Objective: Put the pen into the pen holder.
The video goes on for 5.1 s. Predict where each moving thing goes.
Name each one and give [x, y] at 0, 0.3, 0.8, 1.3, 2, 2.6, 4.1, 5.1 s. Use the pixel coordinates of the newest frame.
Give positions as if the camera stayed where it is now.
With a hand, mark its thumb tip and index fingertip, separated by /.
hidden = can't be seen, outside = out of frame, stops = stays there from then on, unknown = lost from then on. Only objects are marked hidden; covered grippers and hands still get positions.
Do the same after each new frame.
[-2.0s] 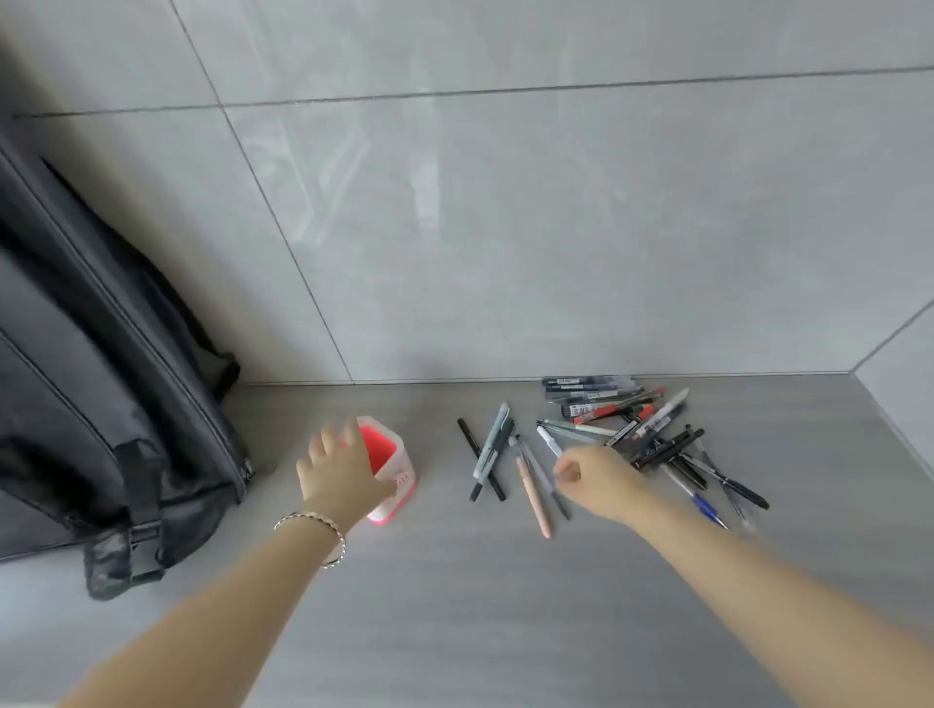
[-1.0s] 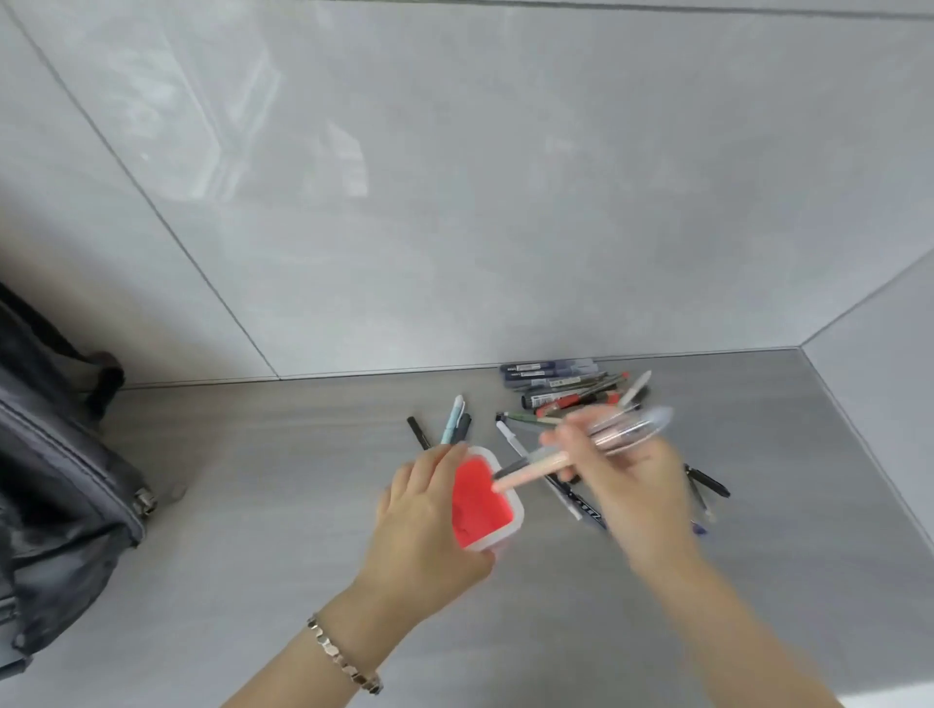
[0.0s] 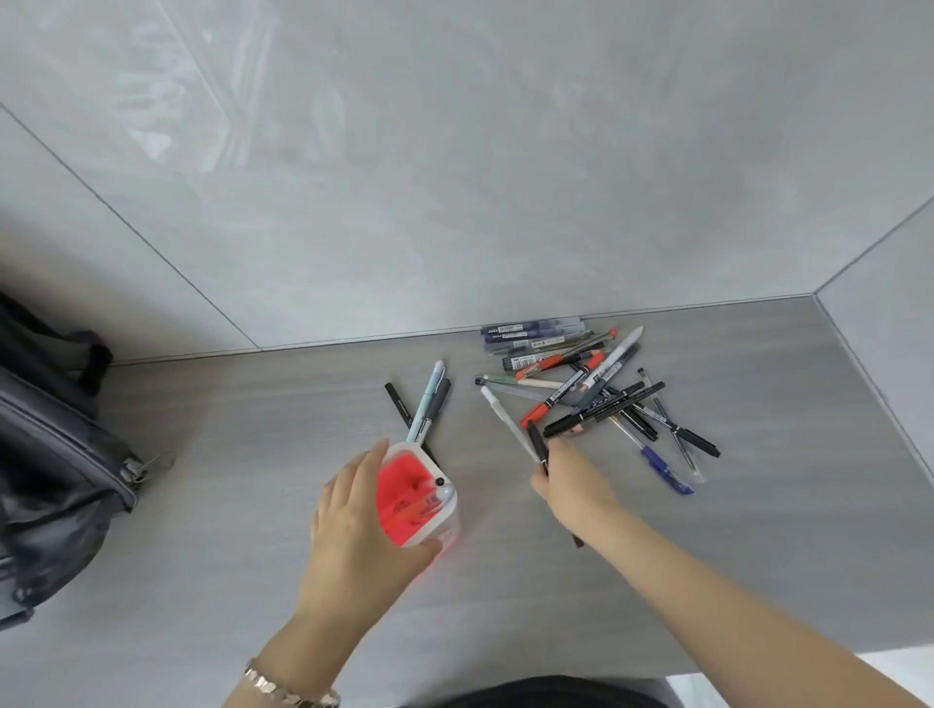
white and pink pen holder: [416, 499] [471, 487] [476, 487] [476, 487] [515, 470] [553, 469] [552, 470] [540, 474]
slim white pen: [511, 425] [533, 397] [420, 432] [537, 425] stops
black marker with white lettering: [553, 479] [608, 495] [545, 447] [496, 451] [539, 447] stops
light blue and dark pen pair: [429, 404] [429, 404] [429, 404] [429, 404] [438, 381] [530, 459] [523, 484] [523, 484]
blue capped pen: [657, 463] [657, 463] [657, 463] [657, 463] [657, 463] [657, 463] [632, 436] [568, 452]
left hand: [441, 537]/[388, 434] [493, 533]/[463, 437] [429, 409]/[439, 396] [428, 480]/[415, 426] [435, 380]/[430, 380] [547, 470]/[556, 425] [566, 508]/[530, 382] [549, 523]/[523, 420]
right hand: [541, 465]/[545, 462] [564, 463]/[552, 464] [541, 455]/[520, 459] [488, 453]/[492, 395] [510, 526]/[513, 415] [523, 525]/[546, 421] [650, 446]/[683, 411] [587, 447]/[596, 458]

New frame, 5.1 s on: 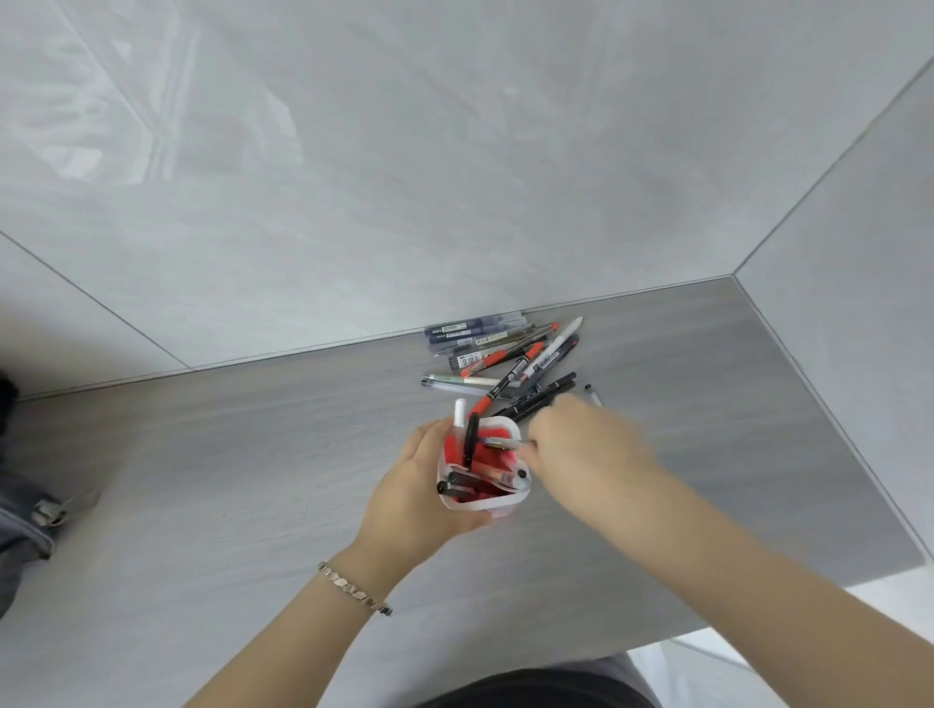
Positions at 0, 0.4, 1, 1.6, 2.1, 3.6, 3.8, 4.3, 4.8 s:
white and pink pen holder: [485, 467] [498, 460] [489, 463] [482, 461] [467, 462] [433, 474] [421, 469] [410, 466] [416, 457]
slim white pen: [460, 425] [451, 427] [438, 429] [434, 414] hidden hidden hidden hidden hidden
blue capped pen: [508, 442] [514, 443] [463, 452] [388, 477] stops
black and clear pen pair: [588, 405] [588, 405] [561, 412] [601, 450] [456, 432] hidden hidden hidden hidden
pair of black markers: [537, 399] [537, 399] [537, 399] [537, 399] [537, 399] [468, 408] [461, 412] [407, 448] hidden
left hand: [496, 515]/[465, 416] [524, 497]/[494, 379] [485, 465]/[485, 447] [498, 505]/[478, 440] [493, 498]/[445, 390] [432, 435]/[433, 423] [395, 439]/[408, 433] [448, 504]/[403, 405] [440, 496]/[399, 407]
right hand: [524, 435]/[535, 445] [582, 406]/[591, 407] [553, 424]/[574, 400] [617, 476]/[595, 489] [466, 443]/[477, 436] [473, 397]/[466, 397] [466, 385]/[467, 388] [417, 430]/[409, 426] [561, 373]/[539, 361]

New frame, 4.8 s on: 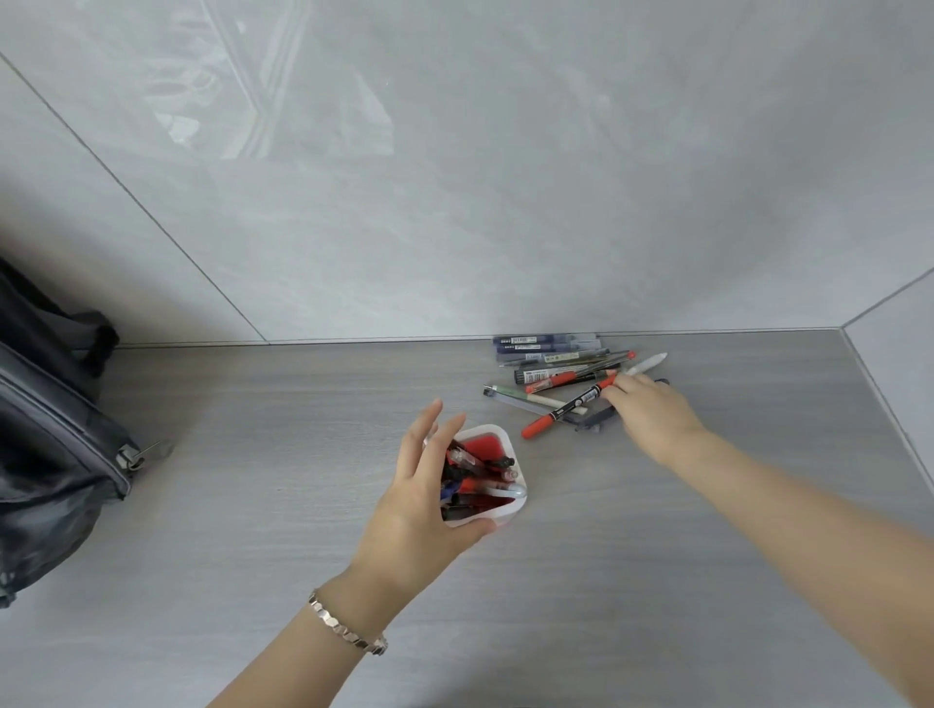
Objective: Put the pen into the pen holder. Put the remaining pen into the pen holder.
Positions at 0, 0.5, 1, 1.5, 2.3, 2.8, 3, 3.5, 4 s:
white and pink pen holder: [483, 477] [477, 478] [461, 487] [549, 482] [673, 446] [672, 446] [662, 454] [621, 473] [643, 485]
dark blue gel pen: [613, 410] [593, 430] [481, 453] [709, 466] [709, 466] [709, 466] [709, 466] [709, 466] hidden
pair of red pens: [575, 391] [575, 391] [575, 391] [575, 391] [596, 378] [566, 385] [558, 336] [587, 465] [640, 465]
left hand: [497, 520]/[473, 423] [496, 525]/[458, 422] [486, 526]/[437, 418] [547, 538]/[519, 400] [559, 408]/[560, 361] [531, 398]/[528, 383] [528, 373]/[523, 376] [556, 433]/[550, 454] [619, 430]/[621, 424]
right hand: [633, 407]/[609, 389] [612, 446]/[566, 411] [499, 454]/[483, 433] [549, 545]/[572, 401] [644, 499]/[690, 423] [638, 491]/[694, 415] [637, 495]/[681, 417] [588, 514]/[627, 429] [588, 511]/[623, 435]

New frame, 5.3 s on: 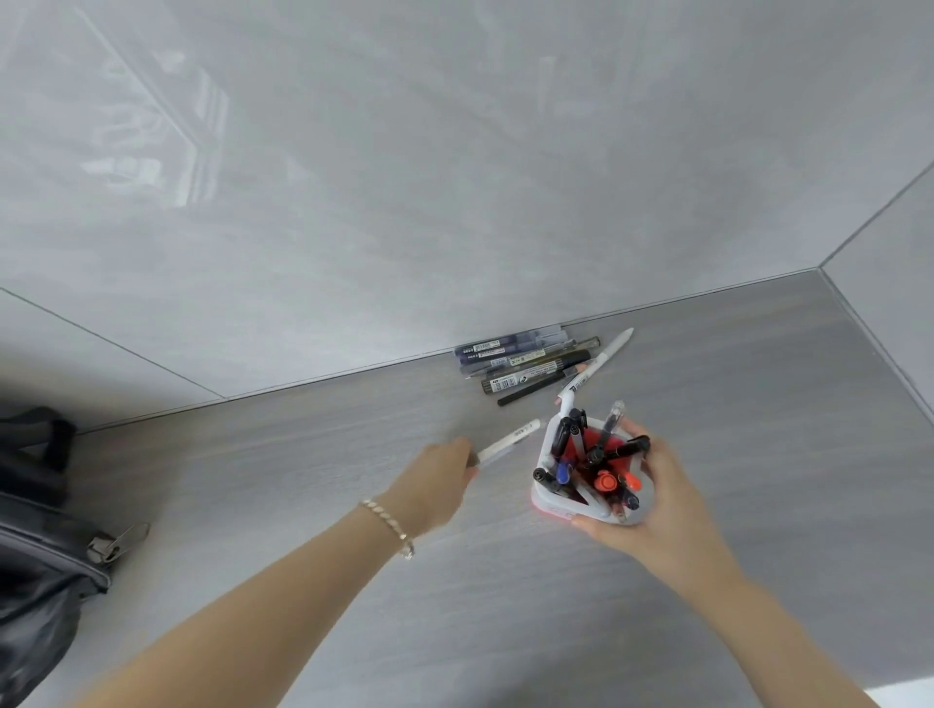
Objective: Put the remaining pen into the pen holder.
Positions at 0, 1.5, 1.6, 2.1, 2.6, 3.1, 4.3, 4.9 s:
white and pink pen holder: [588, 473] [586, 500] [586, 500] [598, 484] [593, 469] [594, 472] [599, 488] [637, 503]
pale green and white pen pair: [504, 444] [548, 448] hidden hidden hidden hidden hidden hidden
thick black marker and pencil: [536, 375] [536, 375] [536, 375] [536, 375] [553, 377] [466, 360] [573, 446] [622, 431]
left hand: [474, 457]/[472, 461] [568, 442]/[565, 388] [566, 445]/[578, 390] [605, 435]/[609, 380] [537, 395]/[523, 369] [502, 376]/[516, 363] [592, 423]/[595, 372] [660, 442]/[651, 388]
right hand: [568, 527]/[607, 430] [629, 478]/[614, 435] [620, 528]/[660, 420] [574, 526]/[605, 426] [576, 523]/[606, 426] [575, 529]/[607, 422] [574, 530]/[608, 425] [576, 534]/[601, 436]

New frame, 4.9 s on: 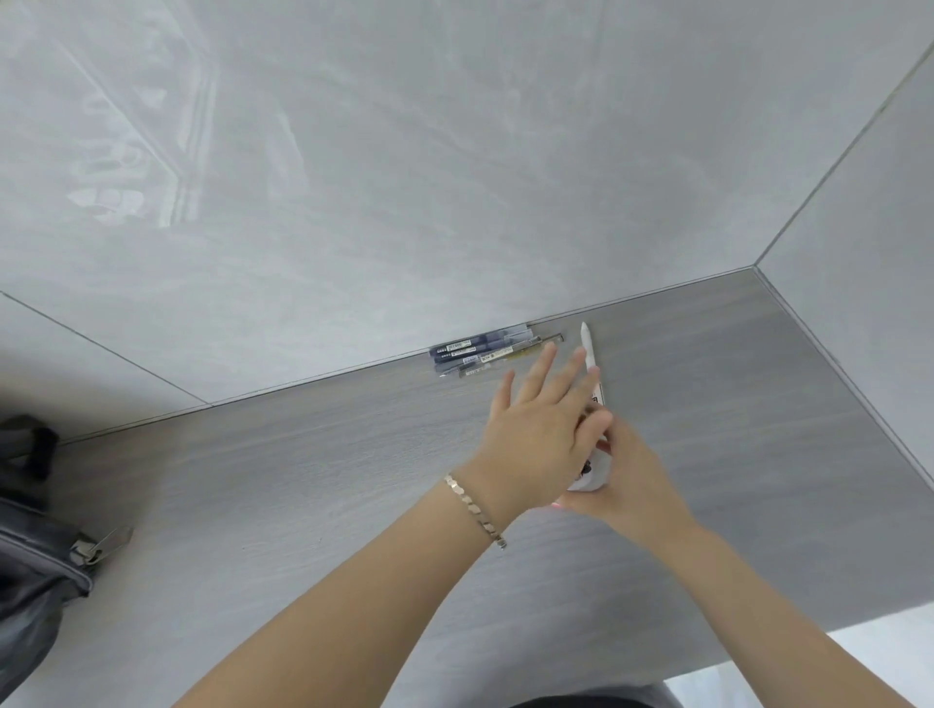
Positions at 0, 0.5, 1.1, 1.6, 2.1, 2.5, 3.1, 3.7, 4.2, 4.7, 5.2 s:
white and pink pen holder: [588, 467] [595, 437] [683, 361] [570, 389] [532, 435] [521, 443] [483, 422] [449, 440] [441, 443] [436, 449] [435, 450]
thick black marker and pencil: [571, 401] [603, 392] [603, 392] [603, 392] [603, 392] [603, 392] [603, 392] hidden hidden hidden hidden
white pen with printed label: [590, 359] [590, 359] [612, 373] [492, 311] [507, 399] [514, 414] [487, 418] hidden hidden hidden hidden
clear pen with white label: [492, 358] [492, 358] [492, 358] [492, 358] [492, 358] [492, 358] [481, 363] [545, 383] [539, 375] [529, 435] [464, 413]
clear gold gel pen: [522, 349] [522, 349] [522, 349] [522, 349] [522, 349] [522, 349] [502, 364] [566, 379] [550, 424] [547, 440] [478, 423]
left hand: [604, 409]/[598, 366] [516, 362]/[517, 321] [584, 391]/[567, 392] [479, 316]/[488, 315] [510, 406]/[512, 371] [511, 416]/[521, 389] [515, 468]/[466, 357] [458, 407]/[451, 373] [427, 412]/[414, 362] [435, 442]/[419, 375] [448, 434]/[444, 379]
right hand: [536, 500]/[558, 413] [573, 487]/[617, 389] [672, 391]/[723, 324] [552, 439]/[584, 357] [495, 483]/[520, 390] [529, 488]/[525, 388] [528, 366]/[528, 352] [586, 399]/[576, 385] [574, 427]/[553, 425] [567, 427]/[587, 428] [457, 405]/[446, 360]

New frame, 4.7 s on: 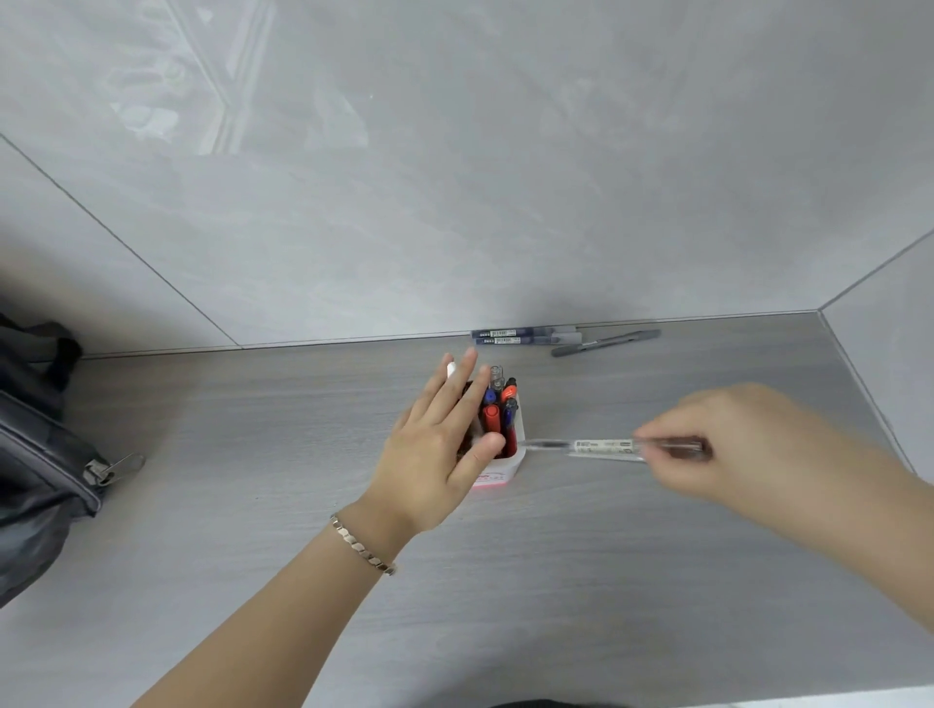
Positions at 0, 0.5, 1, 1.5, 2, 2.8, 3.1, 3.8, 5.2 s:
white and pink pen holder: [496, 441] [496, 442] [490, 440] [493, 437] [497, 426] [499, 416] [496, 424] [490, 438] [494, 431]
clear pen with white label: [606, 447] [536, 411] hidden hidden hidden hidden hidden hidden hidden
clear gold gel pen: [620, 455] [549, 423] [626, 411] [546, 401] hidden hidden hidden hidden hidden
gray and navy pen pair: [568, 342] [568, 342] [568, 342] [568, 342] [568, 342] [530, 341] [522, 361] [543, 447] [510, 443]
left hand: [497, 434]/[483, 360] [508, 427]/[513, 370] [473, 397]/[483, 373] [487, 417]/[470, 348] [520, 426]/[493, 355] [525, 424]/[509, 355] [497, 412]/[505, 362] [493, 412]/[504, 370] [529, 481]/[463, 373]
right hand: [643, 446]/[663, 451] [526, 400]/[524, 351] [614, 403]/[652, 389] [547, 389]/[560, 360] [565, 397]/[564, 358] [562, 343]/[567, 327] [554, 368]/[569, 371] [571, 419]/[620, 458] [564, 338]/[547, 315]

